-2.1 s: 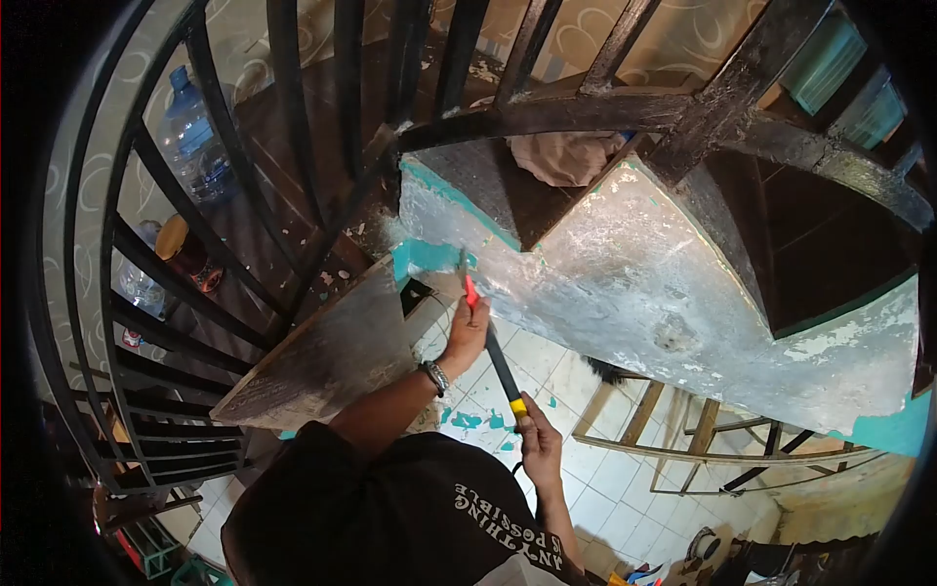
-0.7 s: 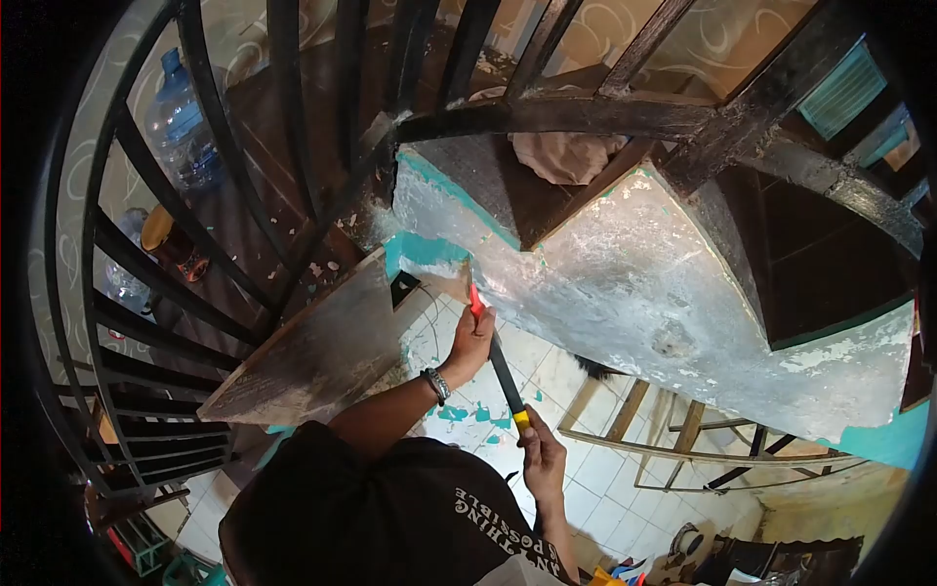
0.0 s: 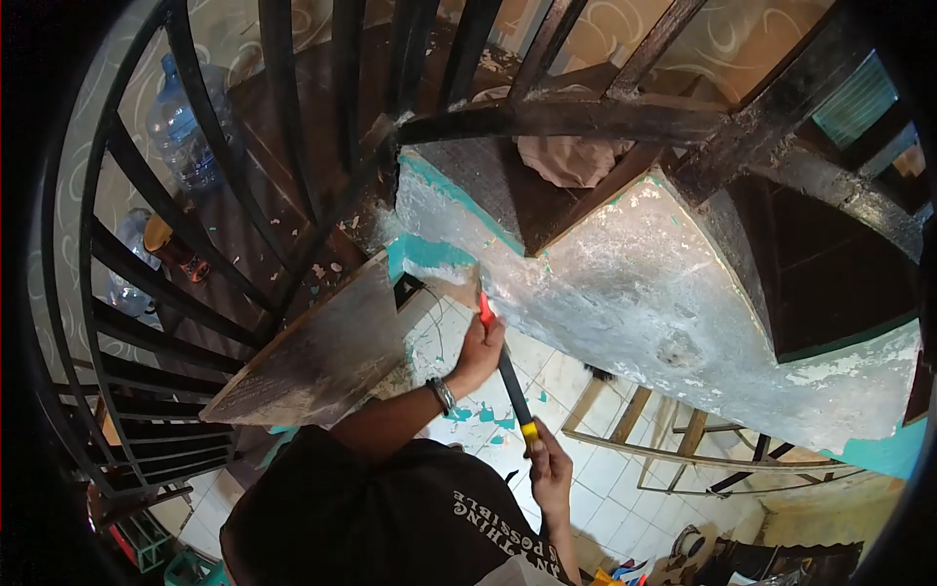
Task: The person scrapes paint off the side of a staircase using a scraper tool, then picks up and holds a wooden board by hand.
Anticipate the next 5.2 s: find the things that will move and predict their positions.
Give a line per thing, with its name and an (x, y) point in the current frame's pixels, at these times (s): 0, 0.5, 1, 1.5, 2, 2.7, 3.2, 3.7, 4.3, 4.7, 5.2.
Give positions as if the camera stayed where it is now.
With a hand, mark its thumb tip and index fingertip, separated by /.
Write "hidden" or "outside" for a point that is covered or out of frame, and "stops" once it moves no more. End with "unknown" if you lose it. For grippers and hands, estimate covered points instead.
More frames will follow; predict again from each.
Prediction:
long scraper with red, black and yellow handle: (504, 363) (502, 361) (500, 357) (512, 352) (511, 354) (510, 359) (510, 351) (509, 347) (482, 335) (502, 408) (534, 435)
left hand: (502, 319)/(494, 326) (496, 318)/(493, 325) (493, 314)/(492, 322) (506, 311)/(506, 326) (507, 313)/(507, 328) (505, 309)/(506, 328) (507, 308)/(508, 330) (507, 310)/(504, 321) (480, 296)/(476, 311) (496, 292)/(465, 234) (504, 321)/(480, 268)
right hand: (535, 441)/(536, 421) (534, 433)/(534, 418) (535, 430)/(535, 412) (561, 435)/(558, 409) (553, 444)/(554, 416) (553, 441)/(553, 416) (559, 446)/(560, 417) (554, 433)/(555, 407) (526, 415)/(526, 394) (535, 482)/(535, 465) (559, 512)/(556, 492)

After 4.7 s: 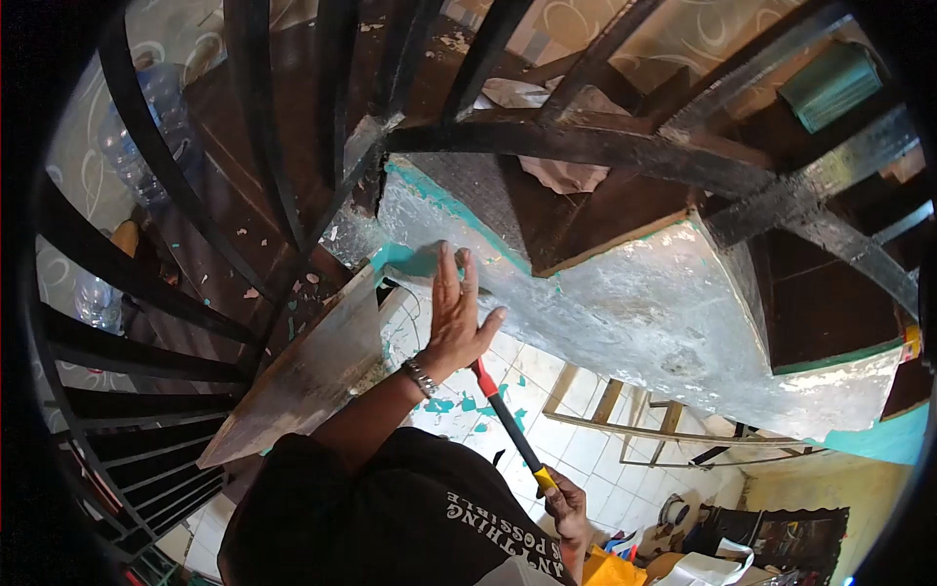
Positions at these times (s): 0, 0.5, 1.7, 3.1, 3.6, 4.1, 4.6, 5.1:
long scraper with red, black and yellow handle: (507, 419) (538, 439) (497, 433) (488, 402) (479, 382) (471, 368) stops
left hand: (499, 310)/(467, 252) (505, 334)/(479, 283) (439, 283)/(435, 275) (417, 289)/(406, 282) (412, 272)/(406, 269) (400, 274)/(392, 273) (436, 331)/(425, 306) (459, 329)/(438, 298)
right hand: (548, 487)/(544, 470) (570, 510)/(563, 490) (534, 492)/(528, 474) (521, 462)/(519, 447) (513, 438)/(511, 422) (506, 424)/(504, 411) stops

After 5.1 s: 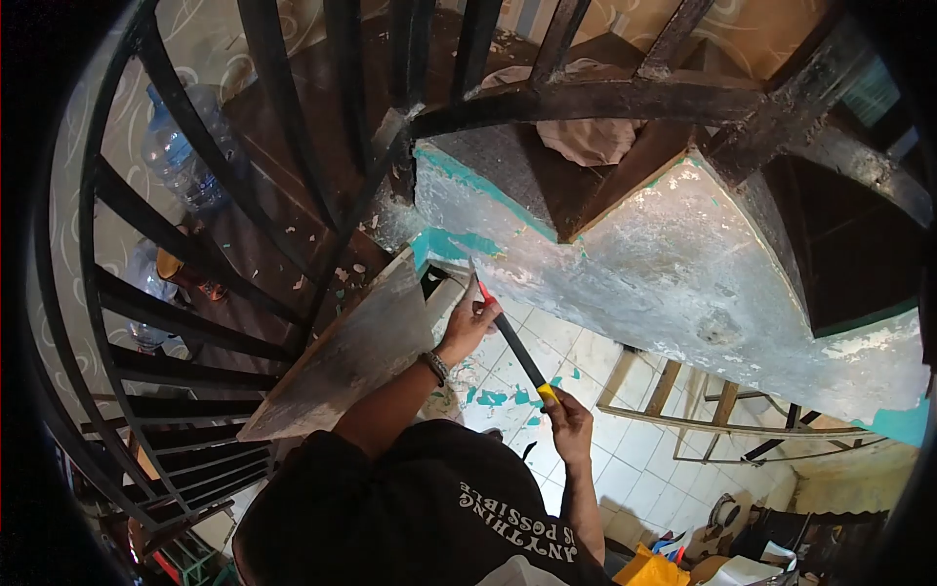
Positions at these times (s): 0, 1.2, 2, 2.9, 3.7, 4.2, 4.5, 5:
long scraper with red, black and yellow handle: (512, 340) (508, 329) (500, 322) (490, 316) (485, 313) (484, 316) (477, 311) (546, 375)
left hand: (497, 307)/(477, 278) (487, 289)/(483, 281) (481, 287)/(474, 269) (470, 280)/(463, 266) (459, 272)/(454, 265) (455, 274)/(459, 280) (449, 269)/(454, 278) (470, 290)/(464, 282)
right hand: (546, 397)/(546, 387) (547, 383)/(547, 377) (541, 377)/(543, 369) (528, 367)/(530, 357) (522, 355)/(520, 348) (520, 367)/(520, 359) (511, 359)/(509, 353) (569, 448)/(574, 433)

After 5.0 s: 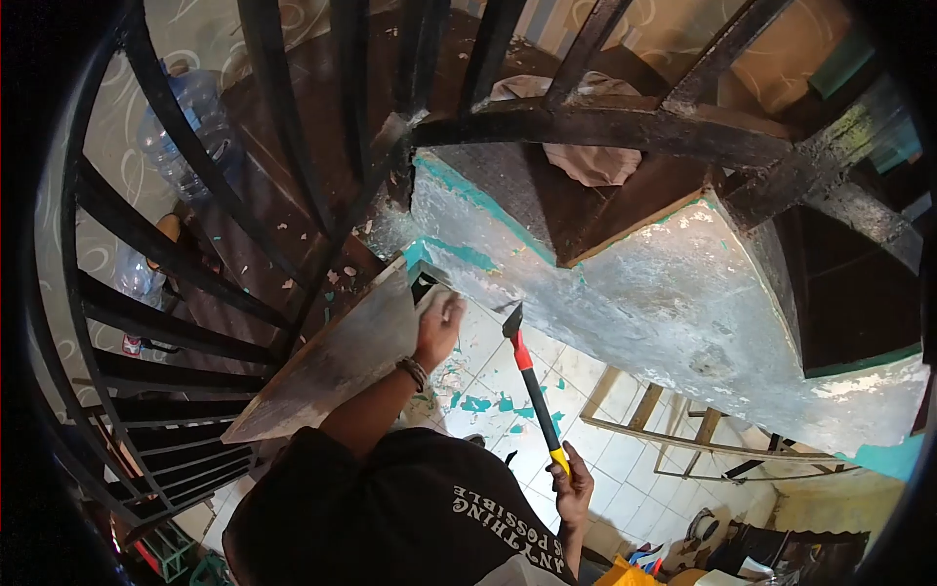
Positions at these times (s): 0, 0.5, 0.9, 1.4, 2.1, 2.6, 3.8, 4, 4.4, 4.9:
long scraper with red, black and yellow handle: (534, 393) (534, 371) (536, 368) (533, 367) (552, 368) (548, 374) (532, 315) (531, 309) (525, 310) (517, 308)
left hand: (462, 304)/(456, 295) (516, 324)/(499, 291) (518, 320)/(502, 290) (515, 318)/(500, 288) (524, 309)/(515, 286) (569, 377)/(554, 359) (578, 318)/(545, 312) (574, 313)/(544, 309) (576, 316)/(544, 309) (559, 311)/(532, 305)
right hand: (554, 466)/(559, 451) (562, 453)/(571, 434) (569, 447)/(577, 428) (567, 447)/(572, 428) (599, 470)/(602, 436) (597, 448)/(608, 421) (604, 393)/(578, 399) (623, 337)/(589, 360) (595, 395)/(572, 389) (590, 353)/(564, 369)

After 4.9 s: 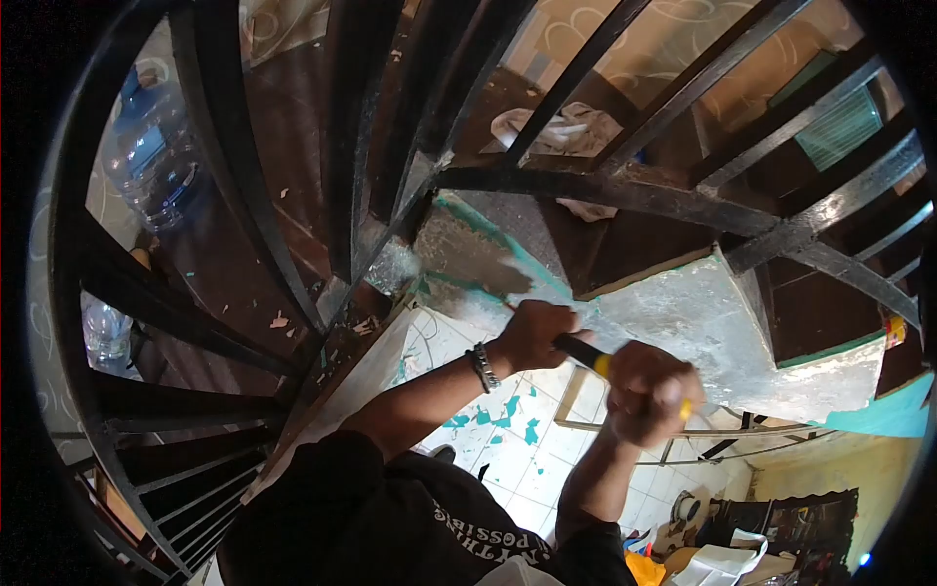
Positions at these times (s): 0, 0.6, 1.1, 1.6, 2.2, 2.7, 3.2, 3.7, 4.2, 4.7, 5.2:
long scraper with red, black and yellow handle: (574, 347) (558, 345) (556, 331) (539, 320) (528, 331) (548, 320) (577, 352) (601, 354) (583, 355) (588, 357) (580, 357)
left hand: (588, 340)/(562, 337) (577, 334)/(549, 332) (577, 328)/(547, 326) (558, 320)/(534, 323) (554, 320)/(525, 322) (558, 318)/(545, 318) (601, 346)/(567, 343) (614, 342)/(590, 340) (598, 342)/(567, 341) (604, 343)/(576, 340) (600, 346)/(569, 345)
right hand: (676, 383)/(648, 394) (642, 393)/(617, 395) (643, 351)/(619, 362) (611, 307)/(592, 329) (580, 353)/(562, 361) (631, 300)/(607, 327) (677, 397)/(647, 407) (708, 387)/(681, 396) (667, 410)/(645, 417) (676, 414)/(647, 411) (662, 414)/(633, 414)

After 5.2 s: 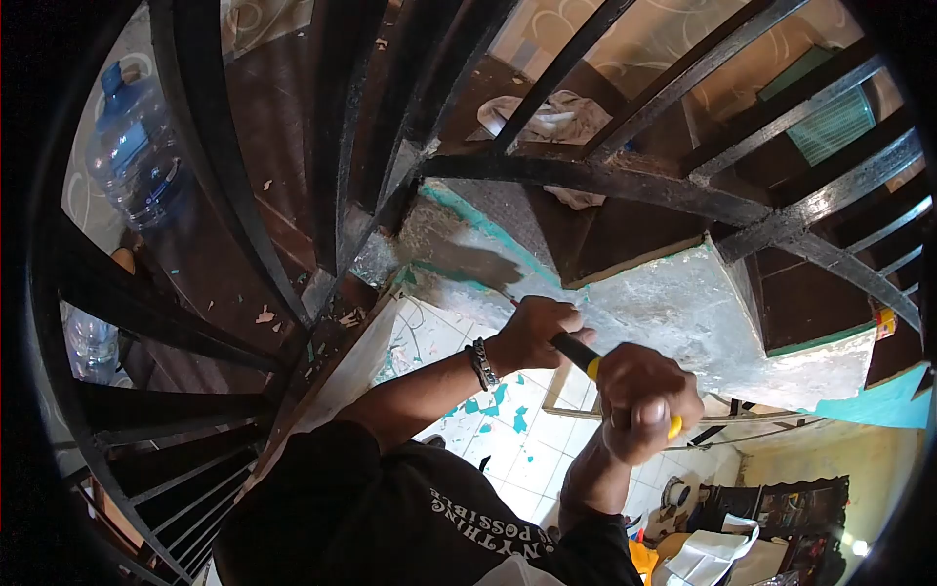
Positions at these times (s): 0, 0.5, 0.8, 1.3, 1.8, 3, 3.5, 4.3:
long scraper with red, black and yellow handle: (571, 347) (564, 342) (572, 345) (574, 357) (540, 390) (516, 374) stops
left hand: (590, 335)/(559, 334) (581, 333)/(553, 331) (588, 337)/(560, 332) (580, 354)/(559, 346) (542, 387)/(544, 383) (440, 308)/(435, 269) (433, 288)/(406, 267) (409, 265)/(412, 271)
right hand: (659, 406)/(628, 405) (649, 384)/(630, 388) (662, 397)/(642, 401) (673, 402)/(650, 399) (567, 445)/(562, 418) (564, 435)/(559, 411) (555, 436)/(550, 416) (550, 433)/(548, 419)

